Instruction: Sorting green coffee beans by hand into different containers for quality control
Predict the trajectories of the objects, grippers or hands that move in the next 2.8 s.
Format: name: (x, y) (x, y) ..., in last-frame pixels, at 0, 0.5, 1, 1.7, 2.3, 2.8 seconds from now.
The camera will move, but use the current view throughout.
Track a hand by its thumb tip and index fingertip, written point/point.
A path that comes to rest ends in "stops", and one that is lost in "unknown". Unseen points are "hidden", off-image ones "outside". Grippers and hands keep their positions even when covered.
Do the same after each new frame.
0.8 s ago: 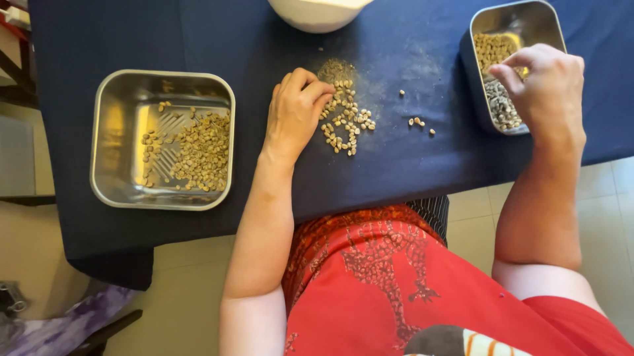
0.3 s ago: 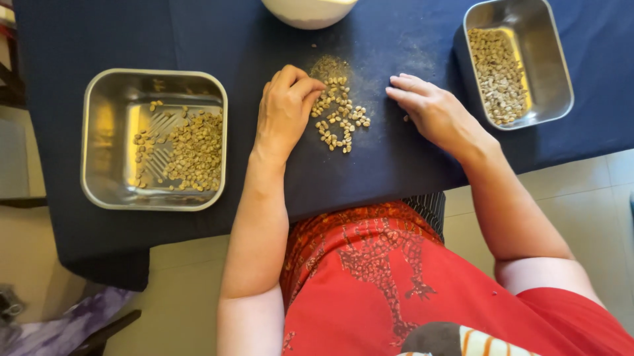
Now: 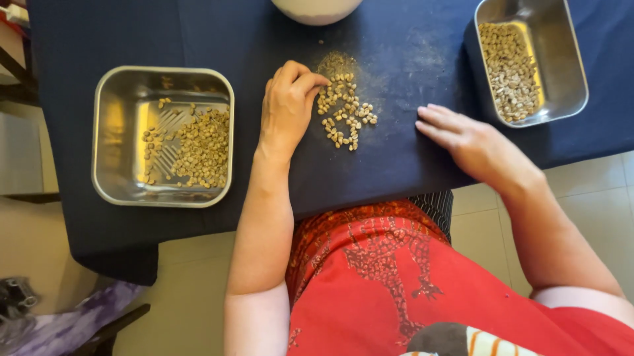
left hand: (320, 87)/(324, 82) (319, 87)/(324, 81) (318, 89)/(319, 82) (345, 120)/(341, 113) (354, 99)/(345, 98) (366, 102)/(353, 103)
right hand: (446, 139)/(418, 126) (437, 132)/(430, 127) (429, 91)/(423, 89) (349, 123)/(348, 117) (501, 60)/(494, 54) (362, 112)/(364, 101)

